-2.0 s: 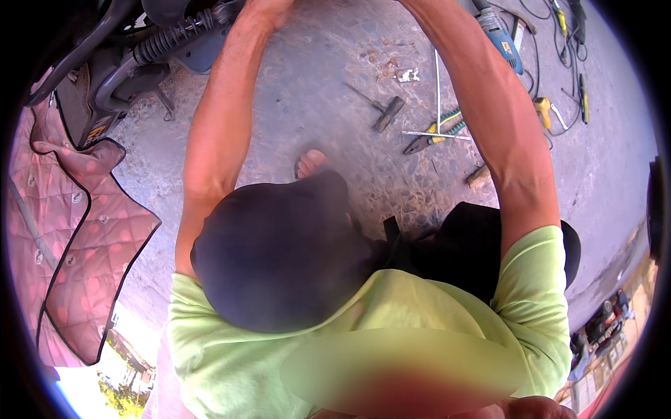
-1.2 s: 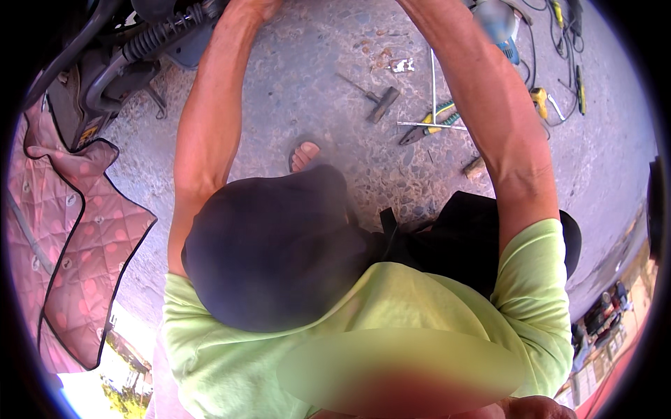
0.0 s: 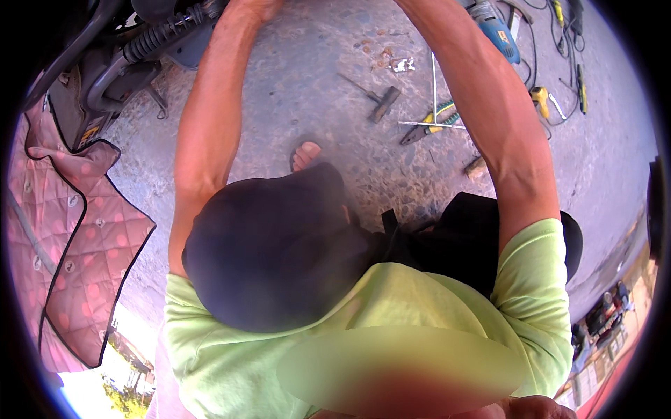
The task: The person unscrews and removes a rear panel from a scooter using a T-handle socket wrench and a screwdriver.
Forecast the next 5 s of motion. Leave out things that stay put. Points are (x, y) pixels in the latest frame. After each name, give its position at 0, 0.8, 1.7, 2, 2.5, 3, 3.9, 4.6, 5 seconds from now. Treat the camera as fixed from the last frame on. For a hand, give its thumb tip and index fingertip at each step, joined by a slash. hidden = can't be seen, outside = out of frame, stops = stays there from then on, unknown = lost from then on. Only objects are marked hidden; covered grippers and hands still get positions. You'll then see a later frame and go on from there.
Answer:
right hand: outside (391, 87)/(391, 77) outside outside outside outside outside (422, 82)/(426, 77) (423, 122)/(423, 116)

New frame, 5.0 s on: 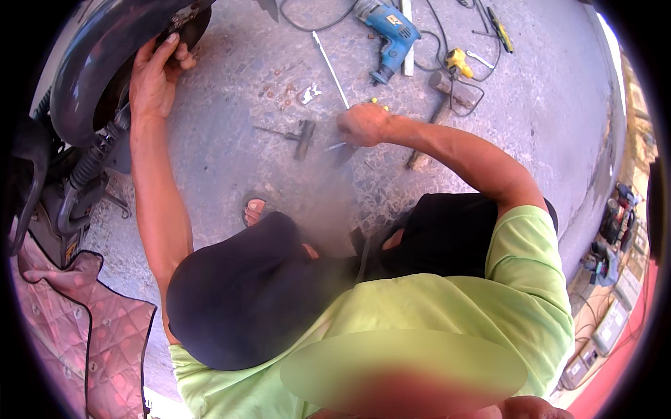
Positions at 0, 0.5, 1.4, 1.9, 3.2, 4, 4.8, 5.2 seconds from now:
yellow-handled screwdriver: outside outside outside outside (372, 68) (244, 59) (250, 48) (247, 45)
left hand: (171, 37)/(175, 29) (159, 44)/(161, 44) (154, 51)/(153, 56) (134, 72)/(138, 73) (169, 41)/(173, 36) (186, 28)/(195, 26) stops
right hand: (347, 138)/(347, 131) (381, 92)/(385, 87) (446, 12)/(449, 10) outside (375, 84)/(360, 82) (264, 79)/(268, 53) (274, 50)/(261, 52) (281, 43)/(246, 55)

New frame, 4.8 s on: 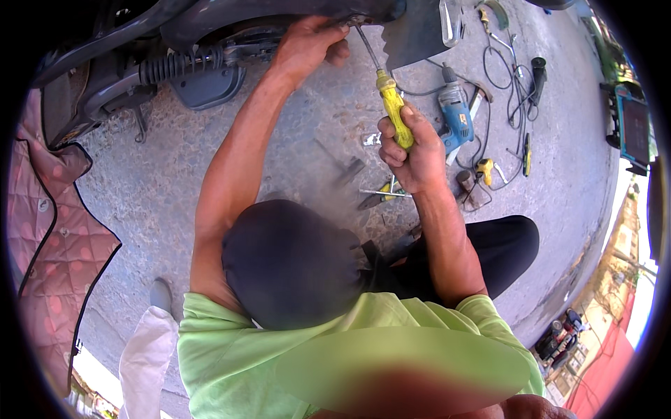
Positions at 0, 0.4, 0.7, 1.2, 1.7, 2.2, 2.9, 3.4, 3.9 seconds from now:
right hand: (406, 108)/(385, 96) (412, 107)/(378, 92) (414, 107)/(377, 91) (392, 109)/(389, 87) (388, 102)/(376, 94) (405, 92)/(373, 91) (384, 96)/(383, 95) (389, 92)/(376, 96) (401, 89)/(372, 87)

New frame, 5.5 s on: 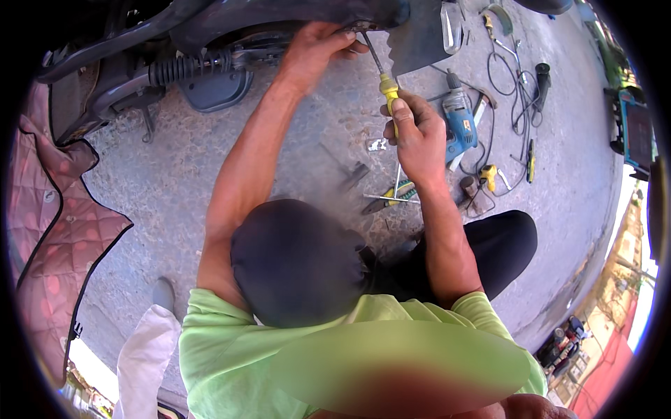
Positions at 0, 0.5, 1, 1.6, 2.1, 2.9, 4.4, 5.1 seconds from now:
yellow-handled screwdriver: (389, 89) (393, 91) (386, 90) (383, 98) (381, 98) (391, 135) stops
left hand: (352, 34)/(359, 26) (353, 35)/(359, 23) (354, 35)/(357, 22) (352, 37)/(357, 21) (355, 37)/(358, 22) (328, 11)/(353, 14) (333, 9)/(353, 12) (336, 12)/(355, 15)
right hand: (395, 102)/(391, 97) (395, 100)/(400, 92) (387, 98)/(385, 101) (378, 98)/(374, 104) (378, 95)/(374, 99) (371, 25)/(357, 41) (364, 20)/(359, 23) (358, 164)/(365, 158)

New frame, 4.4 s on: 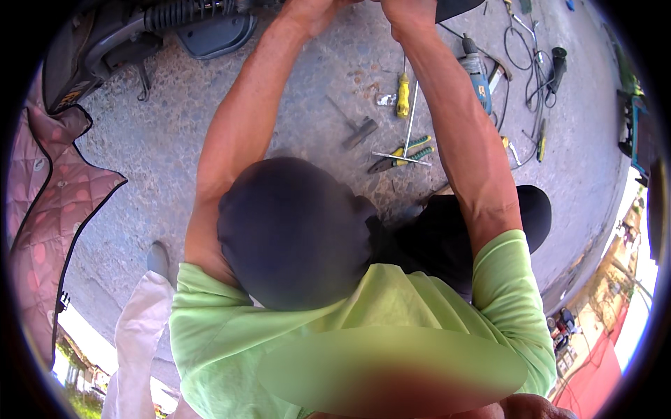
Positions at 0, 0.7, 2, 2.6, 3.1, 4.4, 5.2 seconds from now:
right hand: outside (364, 120)/(372, 116) outside outside outside outside outside

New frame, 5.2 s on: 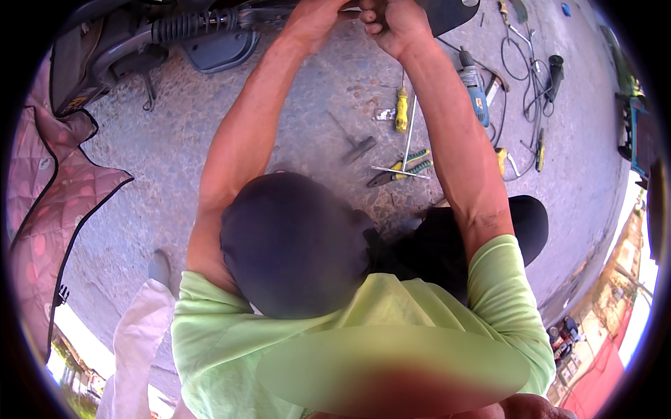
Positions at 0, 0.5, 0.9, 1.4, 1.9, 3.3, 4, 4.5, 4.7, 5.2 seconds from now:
yellow-handled screwdriver: (403, 104) (403, 104) (403, 104) (403, 104) (403, 104) (403, 104) (399, 66) stops
right hand: outside outside outside outside outside (396, 119)/(413, 110) (402, 88)/(404, 76) stops

